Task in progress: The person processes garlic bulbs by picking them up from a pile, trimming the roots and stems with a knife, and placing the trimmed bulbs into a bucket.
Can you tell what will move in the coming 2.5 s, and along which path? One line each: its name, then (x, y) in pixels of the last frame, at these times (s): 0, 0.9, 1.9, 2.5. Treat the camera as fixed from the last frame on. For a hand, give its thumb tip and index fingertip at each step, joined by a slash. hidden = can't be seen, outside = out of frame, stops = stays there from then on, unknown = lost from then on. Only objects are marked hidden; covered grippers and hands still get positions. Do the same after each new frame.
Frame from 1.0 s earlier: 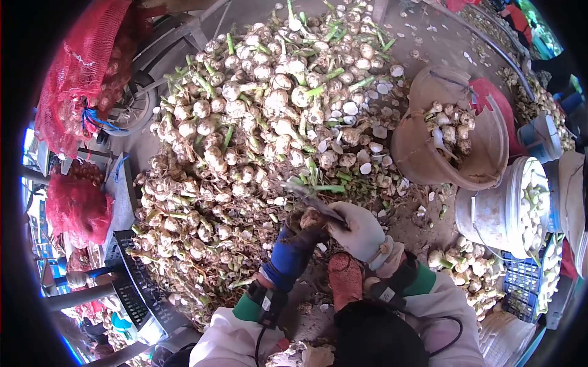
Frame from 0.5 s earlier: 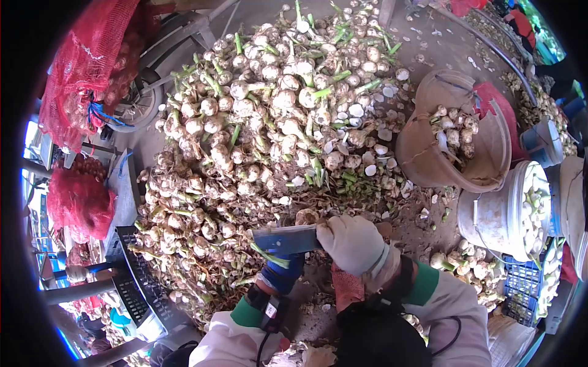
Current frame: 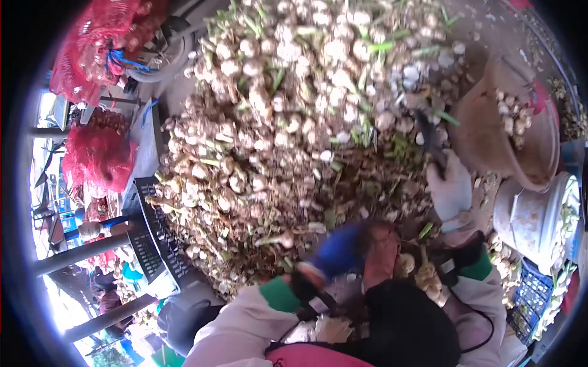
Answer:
wide-bladed knife: (429, 139) (316, 208) (427, 189) (285, 178)
garlic bulb: (287, 239) (334, 178) hidden hidden
left hand: (368, 248)/(369, 232) (342, 191)/(340, 187) (379, 213)/(377, 192) (328, 225)/(328, 215)
right hand: (430, 165)/(432, 159) (357, 210)/(359, 197) (428, 213)/(429, 211) (421, 145)/(441, 133)

